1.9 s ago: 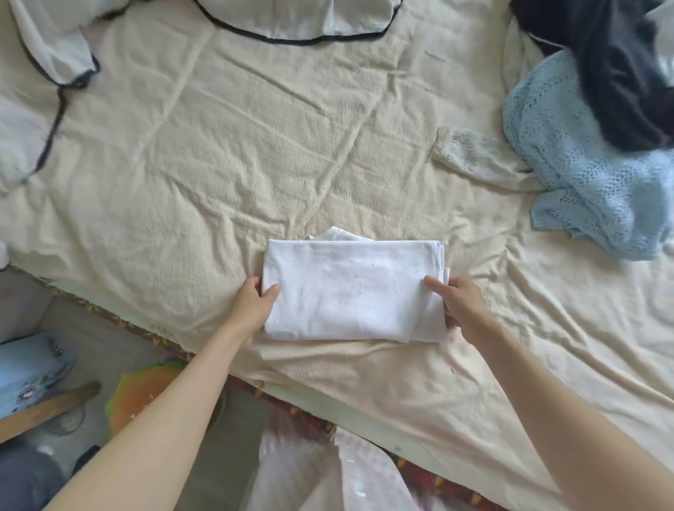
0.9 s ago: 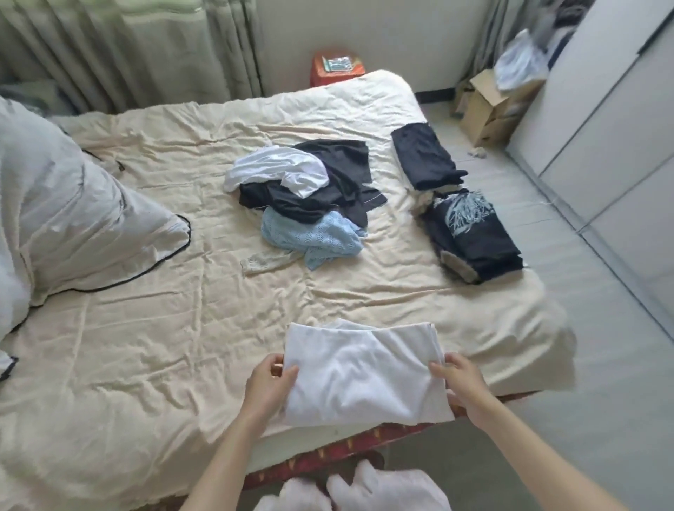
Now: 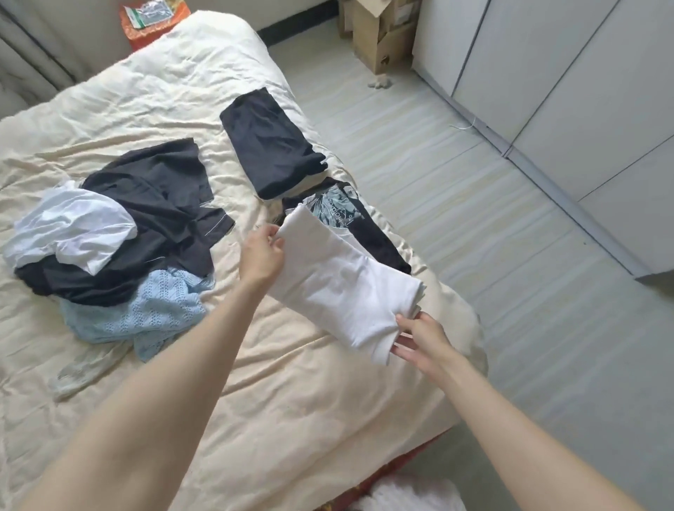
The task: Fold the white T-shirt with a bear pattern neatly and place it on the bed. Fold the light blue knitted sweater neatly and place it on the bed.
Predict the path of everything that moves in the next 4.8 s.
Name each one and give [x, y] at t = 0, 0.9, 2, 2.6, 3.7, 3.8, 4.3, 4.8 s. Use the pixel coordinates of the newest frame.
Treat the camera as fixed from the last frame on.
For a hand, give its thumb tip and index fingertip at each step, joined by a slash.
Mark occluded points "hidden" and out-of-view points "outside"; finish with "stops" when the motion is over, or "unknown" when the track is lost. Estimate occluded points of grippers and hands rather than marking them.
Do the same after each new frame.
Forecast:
folded white T-shirt: [342, 284] [340, 239] stops
light blue knitted sweater: [142, 313] [142, 313] [142, 313] [142, 313] [156, 377] [168, 393] [162, 467] [69, 504]
left hand: [275, 238]/[277, 229] [339, 219]/[338, 196] [234, 376]/[213, 350] [197, 396]/[171, 356] [174, 429]/[170, 415] [170, 451]/[171, 437] outside outside
right hand: [393, 319]/[392, 313] [348, 276]/[355, 247] [272, 353]/[260, 320] [167, 312]/[163, 282] [204, 432]/[212, 431] [213, 434]/[223, 440] [181, 422]/[186, 426] [16, 414]/[12, 415]

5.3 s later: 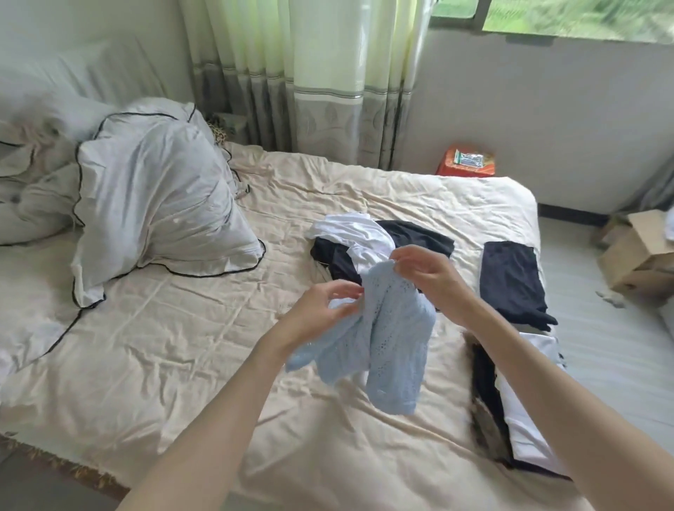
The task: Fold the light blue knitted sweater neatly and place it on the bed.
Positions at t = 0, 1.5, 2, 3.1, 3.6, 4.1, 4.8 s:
light blue knitted sweater: [379, 332] [370, 293] [338, 312] [369, 319] [340, 314] [343, 314] [326, 284]
left hand: [367, 303]/[369, 288] [353, 232]/[348, 202] [359, 179]/[356, 181] [373, 208]/[375, 207] [322, 233]/[322, 221] [352, 196]/[350, 198] [246, 137]/[244, 144]
right hand: [393, 267]/[386, 260] [364, 203]/[358, 207] [376, 251]/[398, 276] [384, 231]/[387, 232] [383, 234]/[380, 234] [364, 243]/[366, 249] [435, 206]/[428, 210]

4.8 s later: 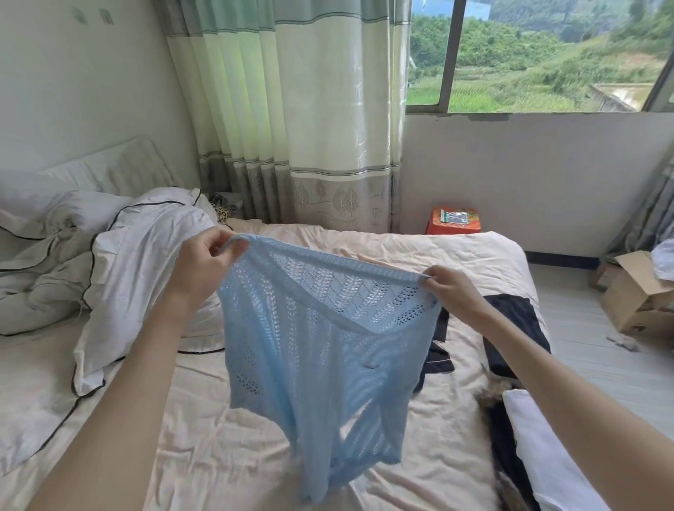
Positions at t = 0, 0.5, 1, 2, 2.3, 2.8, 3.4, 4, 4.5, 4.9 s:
light blue knitted sweater: [326, 358] [284, 320] [239, 371] outside outside outside [173, 458] [202, 430] [212, 437] [210, 439]
left hand: [248, 237]/[246, 243] [133, 211]/[133, 218] [132, 296]/[124, 314] outside outside outside [77, 388]/[74, 391] [150, 362]/[145, 367] [165, 372]/[159, 373] [118, 430]/[114, 428]
right hand: [420, 277]/[415, 281] [375, 255]/[359, 246] [338, 260]/[362, 277] [431, 383]/[448, 392] [390, 479]/[413, 491] [252, 430]/[275, 432] [237, 331]/[243, 330] [253, 329]/[257, 329] [259, 342]/[265, 341] [224, 389]/[229, 376]

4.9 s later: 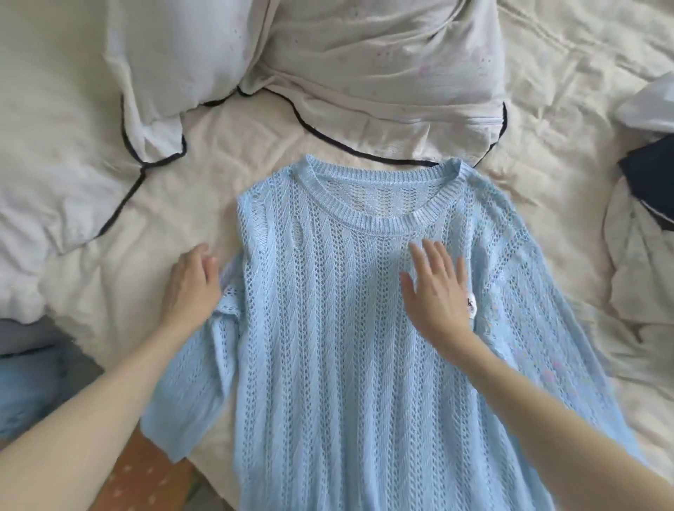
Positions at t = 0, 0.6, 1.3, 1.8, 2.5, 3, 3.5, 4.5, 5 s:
light blue knitted sweater: [363, 353] [336, 404] [344, 391] [359, 384] [362, 392] [359, 380] [363, 371] [363, 371] [338, 375]
left hand: [210, 259]/[205, 248] [81, 333]/[89, 340] [160, 410]/[169, 399] [264, 504]/[256, 493] outside outside outside [76, 327]/[78, 291] [37, 325]/[39, 330]
right hand: [402, 269]/[412, 239] [266, 416]/[279, 368] [261, 449]/[268, 406] outside outside outside outside [196, 366]/[213, 325] [210, 379]/[232, 337]

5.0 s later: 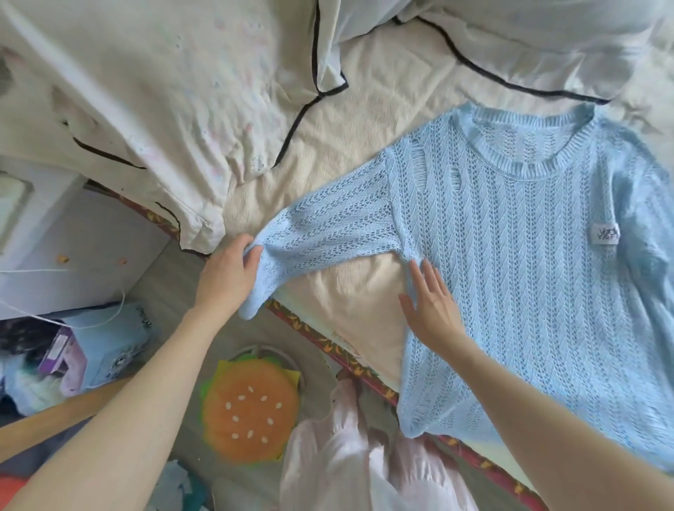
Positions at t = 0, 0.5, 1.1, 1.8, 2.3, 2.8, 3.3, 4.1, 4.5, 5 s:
light blue knitted sweater: [521, 279] [515, 282] [532, 286] [503, 273] [505, 270] [503, 273] [543, 283] [521, 252] [523, 255] [526, 271]
left hand: [258, 244]/[253, 251] [501, 227]/[496, 206] [523, 259]/[510, 251] [504, 300]/[516, 261] [575, 335]/[590, 299] [550, 343]/[564, 308] [432, 279]/[430, 267] [394, 237]/[390, 245] [389, 234]/[382, 241] [491, 292]/[503, 264]
right hand: [403, 290]/[414, 255] [507, 324]/[520, 288] [557, 322]/[549, 308] [596, 303]/[593, 294] outside/[664, 321] outside/[673, 333] [569, 254]/[573, 235] [390, 140]/[396, 145] [416, 141]/[419, 139] [601, 300]/[603, 286]

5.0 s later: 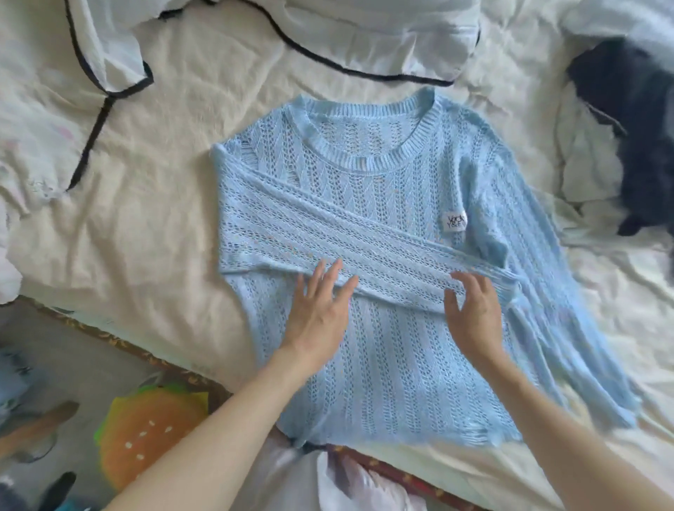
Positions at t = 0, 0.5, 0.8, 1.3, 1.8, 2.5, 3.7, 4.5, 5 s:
light blue knitted sweater: [374, 274] [395, 273] [400, 278] [441, 288] [481, 301] [391, 280] [399, 273] [391, 267] [382, 266]
left hand: [341, 302]/[353, 269] [458, 330]/[464, 296] [472, 299]/[467, 273] [532, 248]/[515, 215] [585, 184]/[565, 208] [465, 282]/[452, 289] [440, 201]/[433, 208] [486, 132]/[470, 130] [470, 115]/[463, 113]
right hand: [449, 293]/[453, 278] [515, 297]/[505, 310] [536, 286]/[533, 275] [614, 243]/[613, 258] [618, 232]/[622, 249] [536, 266]/[543, 266] [520, 245]/[494, 250] [532, 211]/[519, 224] [513, 229]/[512, 223]

